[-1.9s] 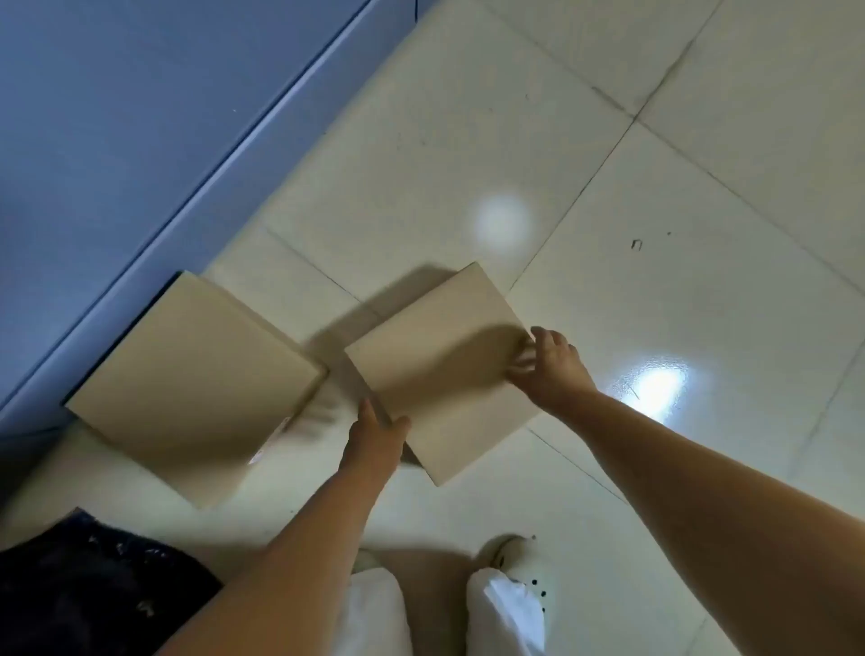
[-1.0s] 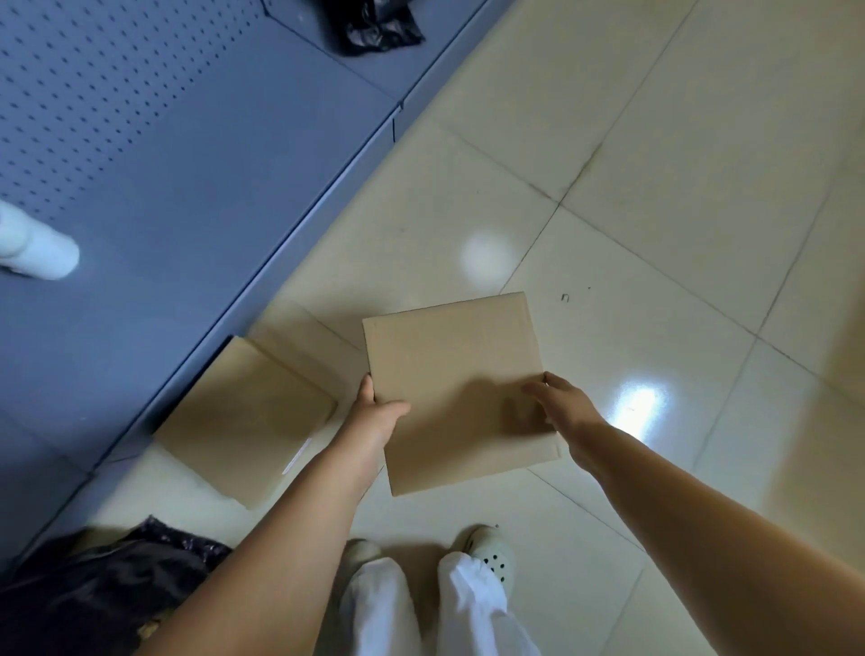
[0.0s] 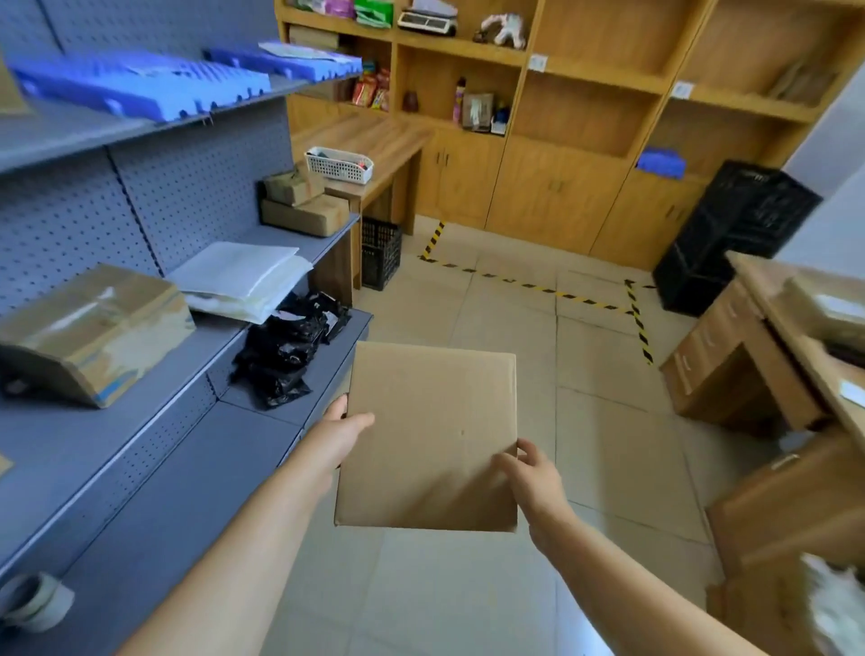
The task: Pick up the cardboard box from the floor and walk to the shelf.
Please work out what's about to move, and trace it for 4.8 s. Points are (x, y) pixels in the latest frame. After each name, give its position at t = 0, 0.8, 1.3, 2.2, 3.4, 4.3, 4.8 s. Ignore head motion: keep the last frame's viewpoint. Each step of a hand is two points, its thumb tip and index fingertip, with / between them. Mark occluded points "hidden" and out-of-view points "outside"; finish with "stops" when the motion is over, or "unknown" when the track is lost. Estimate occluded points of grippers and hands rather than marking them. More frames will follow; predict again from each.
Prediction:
cardboard box labeled 枣庄: (431, 437) (496, 350) (638, 322) (724, 357) (662, 421) (763, 369) (653, 280)
left hand: (370, 414)/(344, 394) (331, 269)/(362, 271) (359, 231)/(403, 281) (545, 209)/(518, 259) (608, 338)/(792, 107) (576, 408)/(555, 244) (476, 369)/(445, 260)
right hand: (496, 460)/(499, 443) (629, 400)/(640, 362) (849, 425)/(768, 422) outside outside outside (753, 423)/outside

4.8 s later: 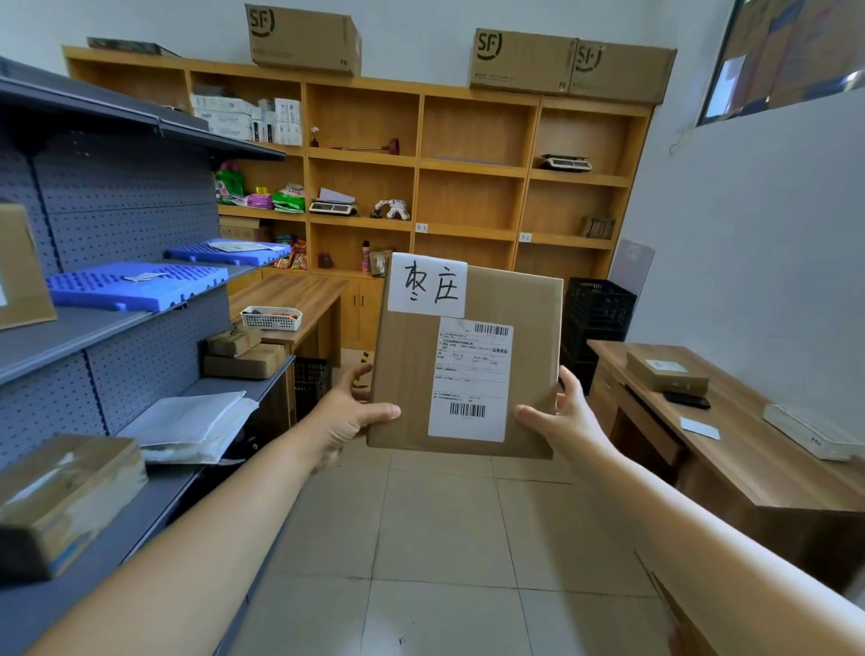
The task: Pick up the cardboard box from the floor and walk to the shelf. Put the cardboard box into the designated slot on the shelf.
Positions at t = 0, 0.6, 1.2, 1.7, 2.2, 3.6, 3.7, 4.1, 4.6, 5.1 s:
cardboard box labeled 枣庄: (466, 358) (466, 368) (514, 321) (488, 307) (466, 287) (466, 260) (468, 260) (474, 256) (475, 245) (468, 240)
left hand: (401, 410)/(378, 366) (402, 396)/(391, 367) (475, 345)/(458, 327) (457, 326)/(442, 315) (438, 297)/(428, 291) (448, 264)/(444, 263) (450, 262)/(447, 261) (458, 259)/(454, 258) (462, 249)/(458, 247) (454, 243)/(451, 242)
right hand: (516, 408)/(554, 364) (501, 417)/(535, 380) (544, 352)/(563, 324) (514, 327)/(528, 308) (486, 301)/(498, 287) (480, 267)/(486, 261) (481, 265)/(488, 260) (486, 261)/(491, 257) (488, 250)/(488, 245) (480, 244)/(484, 240)

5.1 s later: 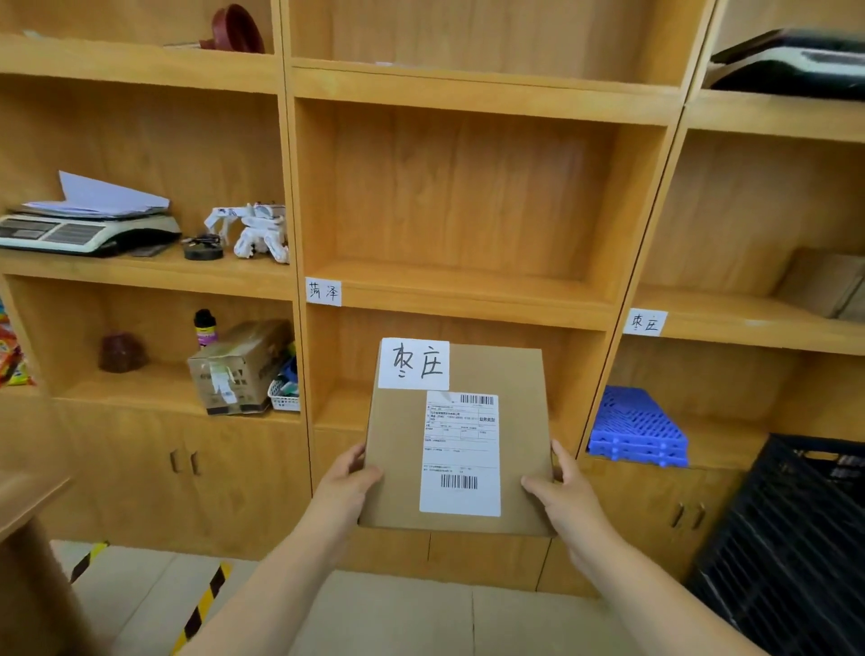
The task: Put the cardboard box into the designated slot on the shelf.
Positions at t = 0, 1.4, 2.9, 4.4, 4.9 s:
cardboard box labeled 枣庄: (459, 437) (785, 391) (706, 268) stops
left hand: (378, 466)/(369, 440) (717, 396)/(703, 379) (681, 276)/(685, 258) (652, 311)/(658, 294) (602, 361)/(597, 346)
right hand: (525, 476)/(545, 431) (847, 428)/(863, 403) (733, 281)/(734, 268) (669, 305)/(666, 283) (613, 350)/(599, 330)

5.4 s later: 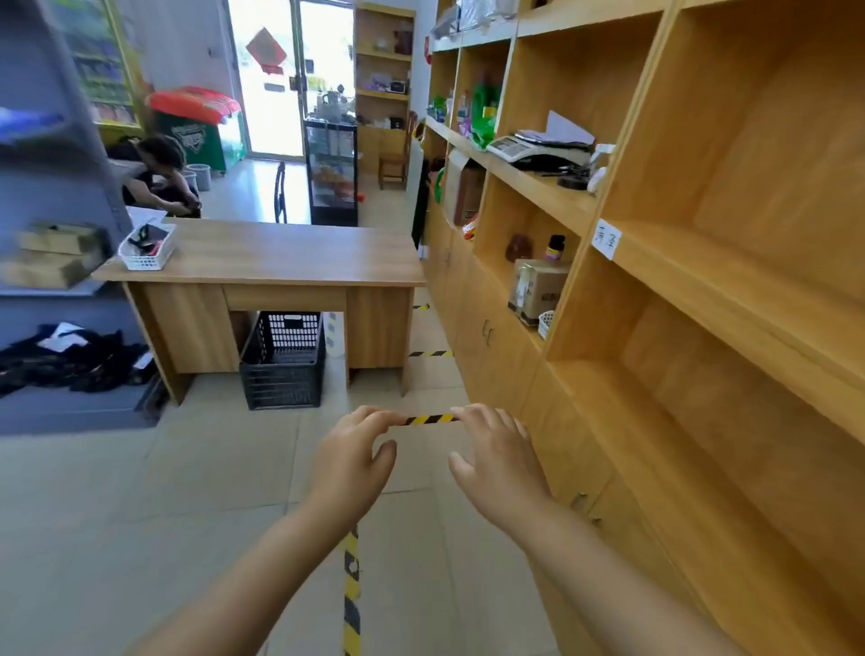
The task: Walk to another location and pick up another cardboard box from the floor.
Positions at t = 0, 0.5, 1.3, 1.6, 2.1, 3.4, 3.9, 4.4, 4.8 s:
left hand: (388, 440)/(404, 420) (52, 467)/(77, 445) outside outside outside outside outside outside outside
right hand: (454, 448)/(446, 406) (144, 441)/(145, 399) outside outside outside outside outside outside outside

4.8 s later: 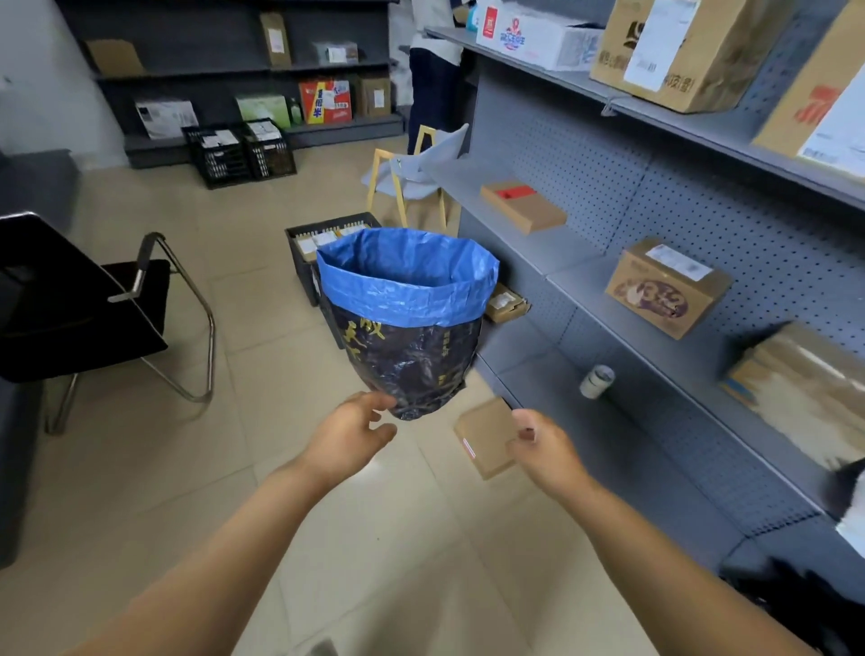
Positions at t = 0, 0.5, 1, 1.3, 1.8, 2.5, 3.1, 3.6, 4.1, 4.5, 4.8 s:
cardboard box labeled 菏泽: (489, 436) (489, 436) (489, 436) (489, 436) (489, 436) (490, 438) (496, 446) (531, 435) (582, 415) (622, 388) (675, 361)
left hand: (391, 424)/(393, 399) (376, 323)/(385, 313) (449, 326)/(458, 320) (466, 327)/(473, 323) (472, 377)/(480, 371) (471, 420)/(472, 407) (476, 423)/(477, 416) (511, 400)/(512, 402) (551, 370)/(570, 373) (589, 338)/(600, 339) (633, 303)/(649, 304)
right hand: (509, 445)/(506, 424) (462, 374)/(474, 364) (500, 372)/(511, 369) (507, 371)/(515, 369) (499, 408)/(503, 406) (491, 451)/(509, 450) (505, 453)/(511, 464) (542, 449)/(551, 454) (601, 434)/(609, 440) (647, 406)/(654, 407) (699, 389)/(703, 401)

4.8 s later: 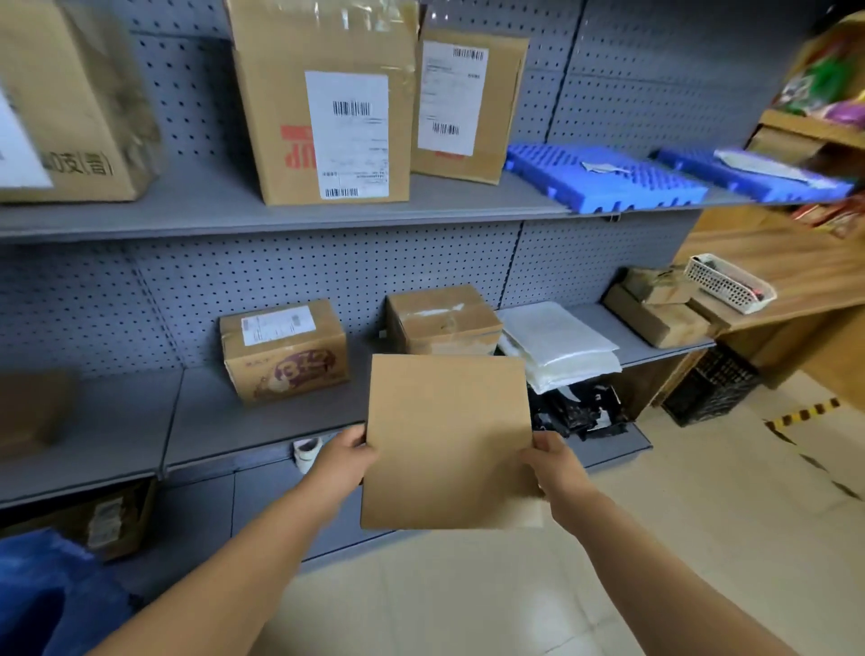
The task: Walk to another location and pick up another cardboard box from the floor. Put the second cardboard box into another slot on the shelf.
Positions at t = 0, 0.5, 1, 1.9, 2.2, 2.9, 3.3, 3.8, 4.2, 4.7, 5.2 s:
cardboard box labeled 菏泽: (450, 441) (407, 405) (345, 394) (438, 485) (465, 432) (439, 517) outside outside (552, 578) outside outside
left hand: (379, 450)/(391, 433) (318, 398)/(308, 356) (181, 346)/(219, 342) (161, 283)/(237, 358) (245, 420)/(285, 316) (322, 451)/(241, 177) (342, 633)/(464, 364) (354, 631)/(420, 462) (376, 524)/(420, 417) (586, 595)/(601, 536) outside
right hand: (528, 465)/(526, 462) (503, 408)/(503, 393) (479, 442)/(469, 439) (791, 561)/(641, 496) (816, 580)/(648, 519) (626, 618)/(753, 420) outside/(537, 341) (592, 598)/(665, 235) (770, 619)/outside outside unknown

